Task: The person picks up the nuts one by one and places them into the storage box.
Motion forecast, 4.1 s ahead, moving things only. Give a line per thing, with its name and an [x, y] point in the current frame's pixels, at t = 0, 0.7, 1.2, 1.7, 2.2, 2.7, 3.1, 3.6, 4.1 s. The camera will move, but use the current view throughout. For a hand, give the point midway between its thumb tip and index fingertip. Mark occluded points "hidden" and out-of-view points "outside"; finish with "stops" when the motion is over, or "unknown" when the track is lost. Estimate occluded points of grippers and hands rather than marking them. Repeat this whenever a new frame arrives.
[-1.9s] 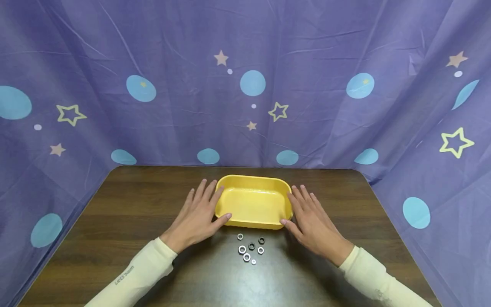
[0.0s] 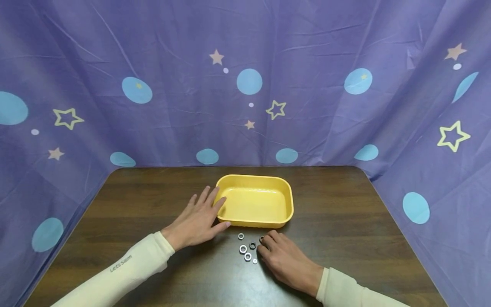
medium silver hex nut: hidden hidden [270, 243] [265, 210] [248, 196] [236, 196] [234, 199] hidden hidden
right hand: [257, 253] [259, 255] [264, 240] [258, 210] [242, 198] [230, 197] [228, 199] [228, 203] [225, 206]

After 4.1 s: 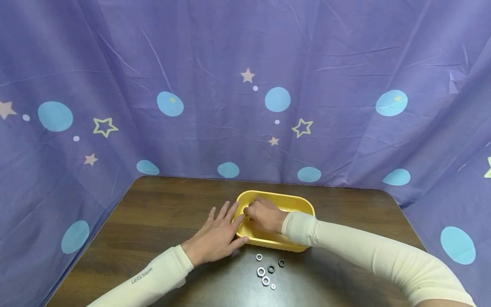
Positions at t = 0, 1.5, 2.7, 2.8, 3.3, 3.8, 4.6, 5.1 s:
left hand: [241, 224] [241, 226] [251, 237] [253, 240] [263, 253] [268, 270] [265, 279] [260, 274]
right hand: [245, 220] [276, 223] [299, 225] stops

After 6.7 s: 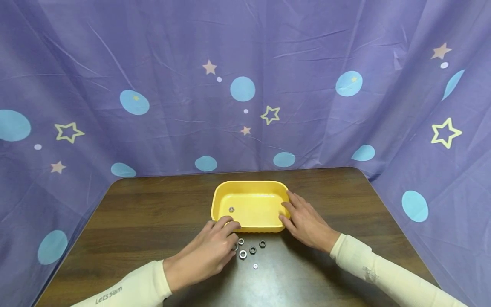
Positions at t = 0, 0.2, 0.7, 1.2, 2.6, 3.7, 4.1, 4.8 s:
large silver hex nut: [235, 248] [237, 236] [242, 216] [248, 207] [267, 206] stops
left hand: [229, 248] [230, 238] [237, 215] [242, 207] [261, 205] [259, 208] [249, 208] [233, 209]

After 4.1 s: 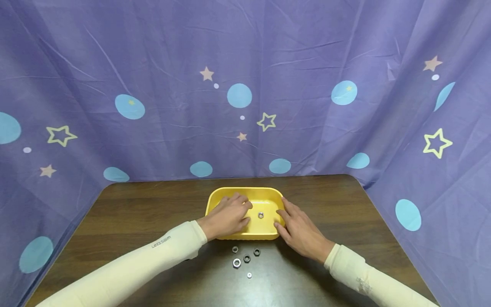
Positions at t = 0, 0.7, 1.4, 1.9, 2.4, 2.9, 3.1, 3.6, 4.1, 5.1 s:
left hand: [244, 214] [228, 216] [215, 218] [215, 217] [211, 216] [211, 216] unknown

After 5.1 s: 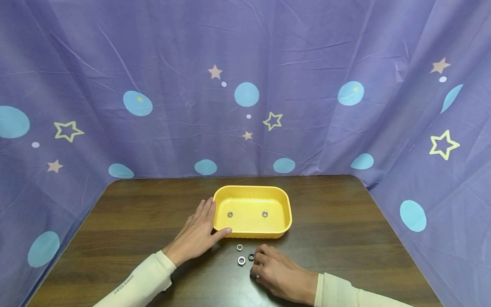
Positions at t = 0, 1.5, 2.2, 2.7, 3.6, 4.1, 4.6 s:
small silver hex nut: hidden [261, 276] [263, 244] [267, 214] [261, 206] [251, 206] [241, 208]
right hand: [248, 277] [251, 274] [256, 244] [257, 214] [253, 208] [244, 206] [235, 207]

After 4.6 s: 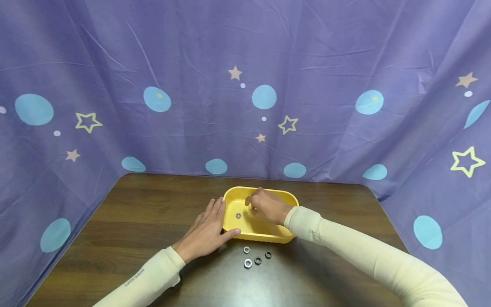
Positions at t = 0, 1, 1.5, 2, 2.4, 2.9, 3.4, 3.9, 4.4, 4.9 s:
right hand: [245, 208] [244, 209] [252, 206] [263, 213] [272, 216] [277, 218] [278, 222] [286, 221] stops

